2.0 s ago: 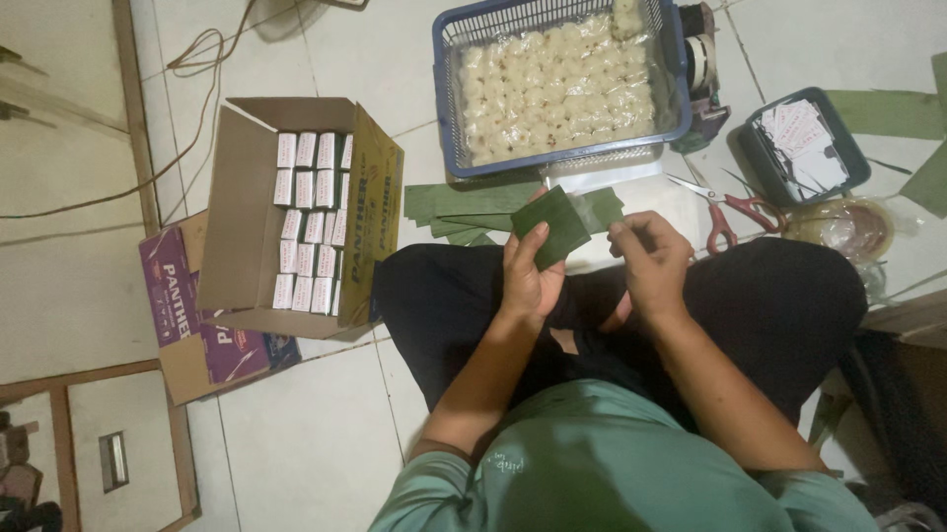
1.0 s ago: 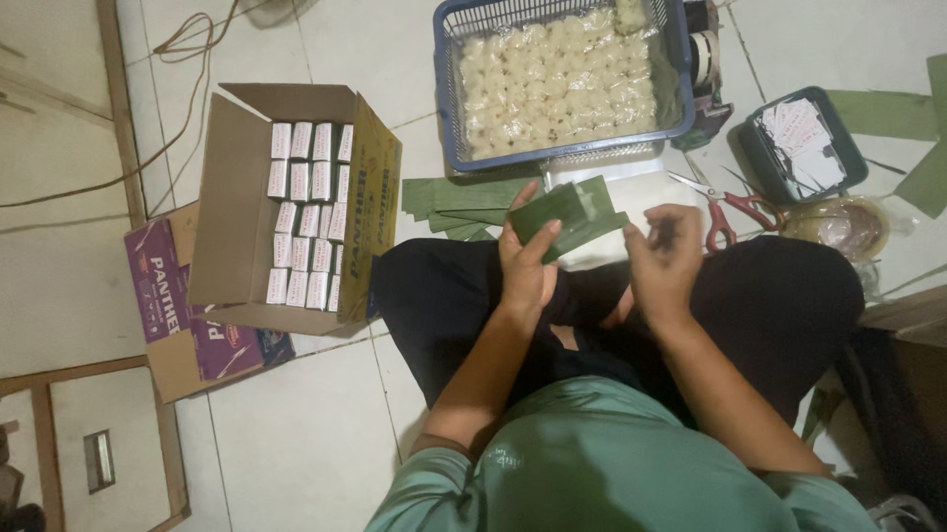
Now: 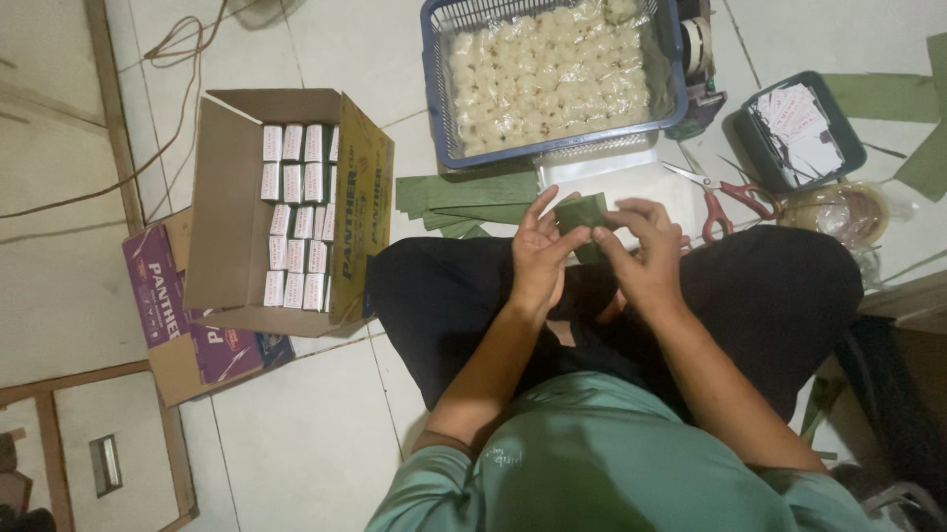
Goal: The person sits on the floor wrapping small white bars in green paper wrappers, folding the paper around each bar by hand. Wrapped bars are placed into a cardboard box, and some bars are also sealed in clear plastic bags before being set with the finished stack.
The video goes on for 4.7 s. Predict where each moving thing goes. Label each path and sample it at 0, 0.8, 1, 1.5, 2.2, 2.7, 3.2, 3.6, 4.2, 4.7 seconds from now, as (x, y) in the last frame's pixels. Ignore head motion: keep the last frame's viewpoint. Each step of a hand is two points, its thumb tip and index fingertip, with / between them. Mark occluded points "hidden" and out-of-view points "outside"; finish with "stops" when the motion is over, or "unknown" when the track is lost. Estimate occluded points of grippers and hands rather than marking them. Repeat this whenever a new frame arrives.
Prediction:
green leaf-wrapped bar: (582, 223) (586, 235) (608, 217) (596, 221) (604, 202) (571, 207) (547, 244) (530, 257) (526, 262) (524, 264)
clear plastic wrapper: hidden hidden hidden (555, 182) (518, 213) (570, 200) (547, 244) (530, 257) (526, 262) (524, 264)
left hand: (584, 235)/(561, 189) (579, 227)/(568, 200) (549, 183)/(541, 178) (550, 163)/(541, 168) (507, 206)/(508, 205) (573, 216)/(565, 187) (558, 237)/(543, 215) (539, 252)/(534, 233) (531, 256)/(530, 242) (529, 256)/(529, 242)
right hand: (597, 239)/(608, 216) (593, 233)/(608, 224) (609, 212)/(621, 201) (594, 214)/(605, 199) (605, 200)/(609, 182) (590, 211)/(597, 199) (578, 247)/(575, 238) (790, 120)/(790, 118) (764, 135)/(785, 137) (764, 140)/(788, 129)

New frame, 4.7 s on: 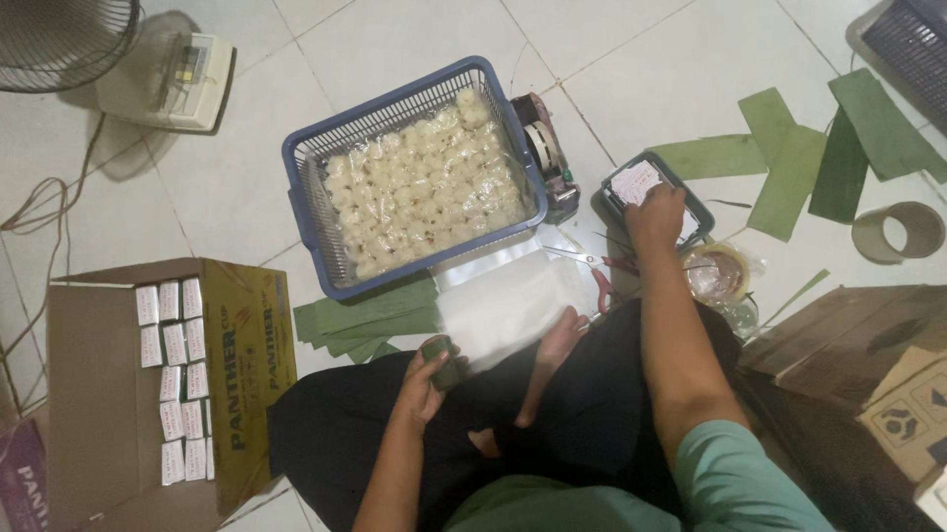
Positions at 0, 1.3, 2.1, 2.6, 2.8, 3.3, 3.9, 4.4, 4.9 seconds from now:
green leaf-wrapped bar: (442, 362) (440, 361) (442, 357) (445, 332) (446, 344) (442, 372) (448, 379) (445, 377) (481, 362)
clear plastic wrapper: (442, 362) (440, 361) (442, 357) (445, 332) (446, 344) (442, 372) (448, 379) (445, 377) (481, 362)
white printed paper label: hidden hidden hidden (604, 224) (502, 403) (486, 360) (456, 379) (455, 379) hidden
left hand: (445, 355)/(444, 337) (442, 352)/(443, 337) (444, 347)/(444, 332) (448, 324)/(441, 305) (454, 336)/(439, 306) (454, 371)/(428, 326) (467, 366)/(441, 320) (452, 372)/(435, 329) (468, 345)/(469, 335)
right hand: (633, 204)/(650, 192) (627, 206)/(645, 201) (634, 198)/(634, 195) (621, 247)/(620, 243) (514, 390)/(513, 382) (494, 352)/(492, 348) (470, 385)/(461, 367) (460, 419)/(458, 372) (490, 361)/(496, 331)

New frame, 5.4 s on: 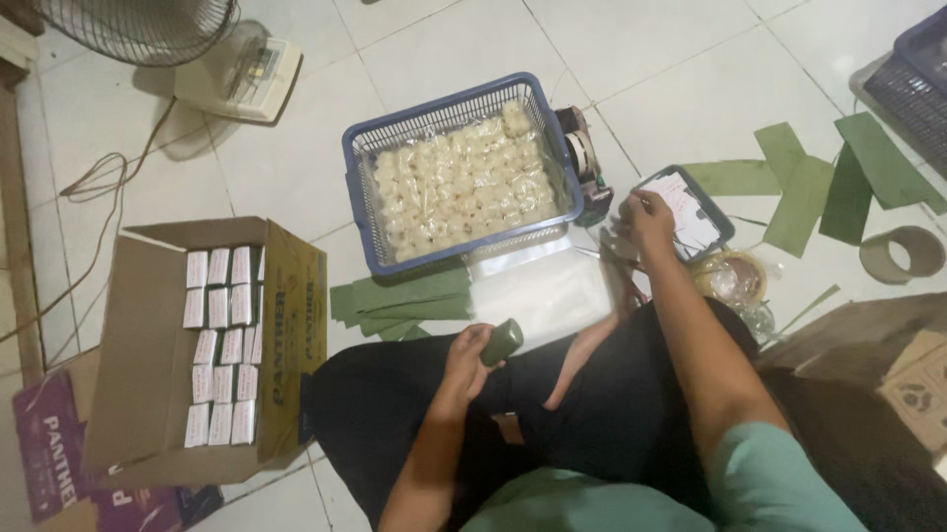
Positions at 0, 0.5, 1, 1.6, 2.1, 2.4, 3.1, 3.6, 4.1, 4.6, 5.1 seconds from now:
green leaf-wrapped bar: (502, 341) (496, 344) (498, 328) (537, 326) (558, 353) (541, 374) (224, 341) (241, 340) (232, 345) stops
clear plastic wrapper: (502, 341) (496, 346) (497, 328) (539, 314) (552, 341) (545, 364) hidden hidden hidden hidden hidden
left hand: (485, 328)/(491, 326) (478, 329)/(487, 330) (476, 316)/(480, 312) (529, 341)/(527, 329) (534, 360)/(533, 345) (543, 388)/(531, 346) (264, 323)/(240, 328) (291, 337)/(249, 335) (497, 306)/(494, 296) (524, 319)/(530, 312) (515, 297)/(512, 312)
right hand: (620, 191)/(619, 187) (602, 197)/(598, 197) (601, 220)/(605, 220) (595, 309)/(593, 290) (554, 354)/(553, 335) (555, 365)/(537, 338) (483, 337)/(477, 301) (517, 324)/(512, 296) (599, 262)/(601, 250) (569, 265)/(573, 255) (558, 272)/(557, 264)

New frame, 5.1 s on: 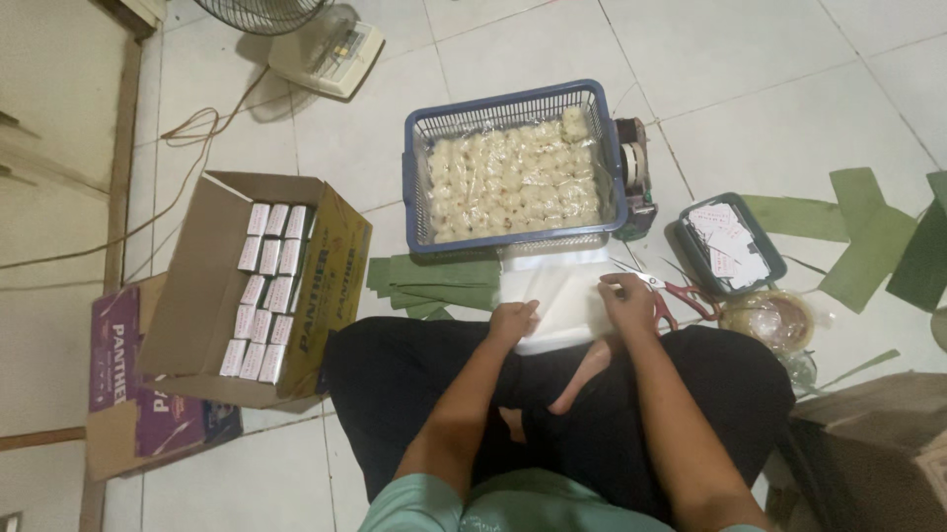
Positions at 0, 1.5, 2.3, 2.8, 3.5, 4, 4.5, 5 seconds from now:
translucent plastic sheet: (565, 300) (556, 150) (518, 224) (529, 275) (477, 289) (510, 303) (532, 322) (518, 326)
small white food bar: hidden hidden (530, 240) (516, 286) (476, 299) (506, 306) (536, 318) (520, 326)
green leaf wrapper strip: hidden hidden hidden hidden hidden (431, 278) (431, 278) (452, 291)
left hand: (546, 301)/(541, 316) (579, 153)/(587, 148) (526, 240)/(523, 223) (476, 298)/(495, 273) (493, 298)/(463, 261) (519, 310)/(515, 284) (488, 295)/(492, 292) (415, 278)/(399, 264)
right hand: (593, 284)/(595, 275) (546, 342)/(546, 335) (564, 282)/(576, 256) (518, 302)/(534, 280) (511, 315)/(523, 285) (521, 329)/(533, 292) (548, 326)/(543, 313) (534, 336)/(529, 322)

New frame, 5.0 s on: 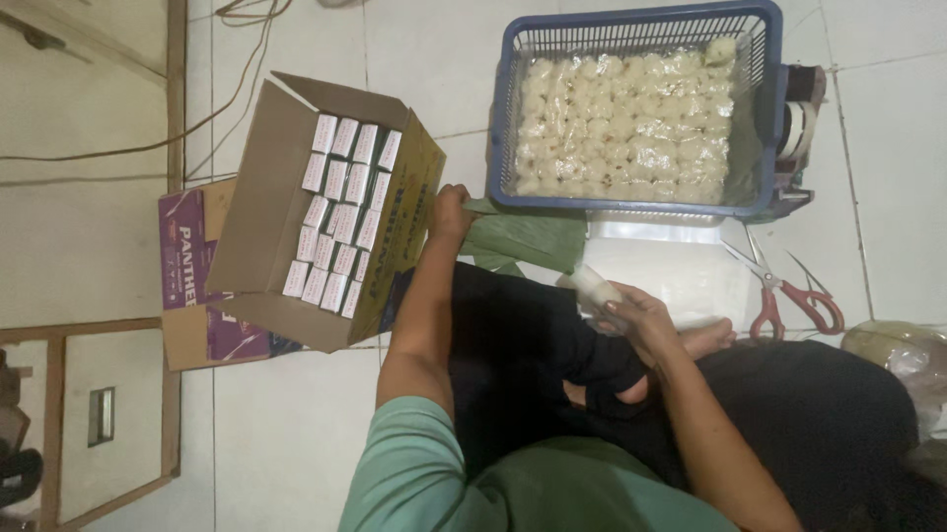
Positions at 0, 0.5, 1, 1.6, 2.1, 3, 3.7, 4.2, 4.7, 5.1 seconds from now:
translucent plastic sheet: (592, 288) (612, 288) (596, 317) (723, 268) (692, 262) hidden hidden hidden hidden hidden
small white food bar: (595, 288) (619, 284) (607, 319) (729, 270) (697, 262) hidden hidden hidden hidden hidden
green leaf wrapper strip: (525, 238) (509, 233) (510, 246) (515, 231) (525, 236) (616, 312) (620, 290) (612, 299) (622, 301) (621, 301)
left hand: (484, 214)/(469, 196) (480, 236)/(472, 219) (552, 274)/(557, 242) (489, 220)/(459, 201) (489, 227)/(488, 210) (607, 296)/(607, 265) (606, 309)/(614, 259) (602, 286)/(594, 267) (612, 220)/(589, 208) (601, 214)/(595, 215)
right hand: (610, 304)/(604, 285) (634, 301)/(634, 278) (626, 336)/(622, 307) (746, 277)/(747, 261) (706, 270)/(708, 256) (618, 333)/(610, 310) (616, 319)/(631, 287) (612, 308)/(632, 289) (621, 301)/(623, 283) (621, 303)/(622, 285)

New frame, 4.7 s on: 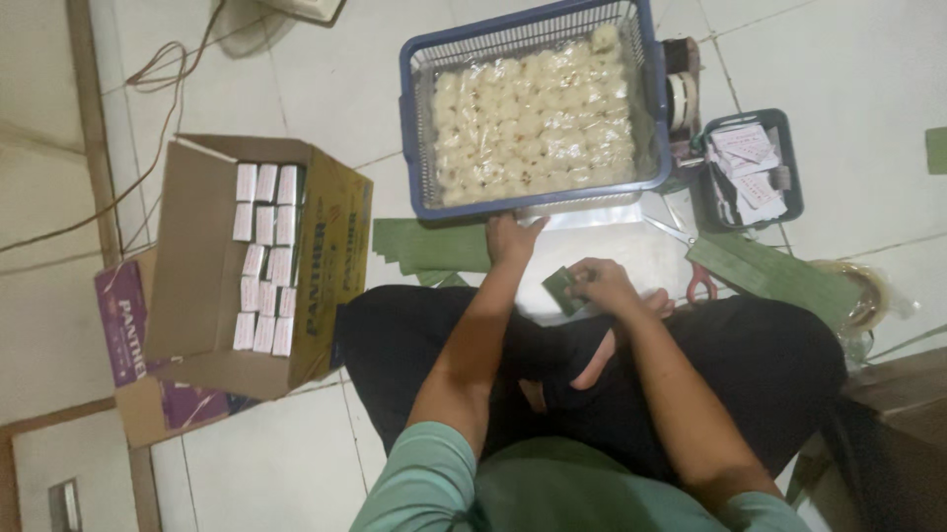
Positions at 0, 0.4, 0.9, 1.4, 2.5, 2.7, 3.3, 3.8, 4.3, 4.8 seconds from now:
green leaf wrapper strip: (565, 290) (564, 290) (548, 249) (548, 240) (527, 275) (528, 284) (536, 289) (530, 296) (542, 294) (527, 268)
clear plastic wrapper: hidden (562, 222) (536, 225) (453, 237) (526, 261) (529, 280) (535, 289) (529, 296) (541, 294) (527, 267)
white printed paper label: hidden hidden hidden hidden hidden hidden hidden hidden outside (539, 276)
dark green tub of labels: (750, 170) (750, 170) (750, 170) (750, 170) (750, 170) (750, 170) (754, 160) (886, 206) (926, 222) (926, 222)
left hand: (542, 214)/(520, 206) (531, 210)/(526, 212) (520, 228)/(530, 218) (410, 247)/(400, 246) (542, 282)/(516, 238) (541, 280)/(526, 251) (539, 282)/(541, 264) (535, 289)/(531, 271) (549, 287)/(543, 268) (532, 259)/(531, 239)
right hand: (564, 290)/(565, 272) (566, 291)/(564, 274) (547, 253)/(535, 214) (545, 238)/(543, 209) (560, 277)/(558, 268) (555, 286)/(557, 280) (731, 156)/(740, 151) (894, 193)/(905, 197) outside (544, 305)/(553, 296)

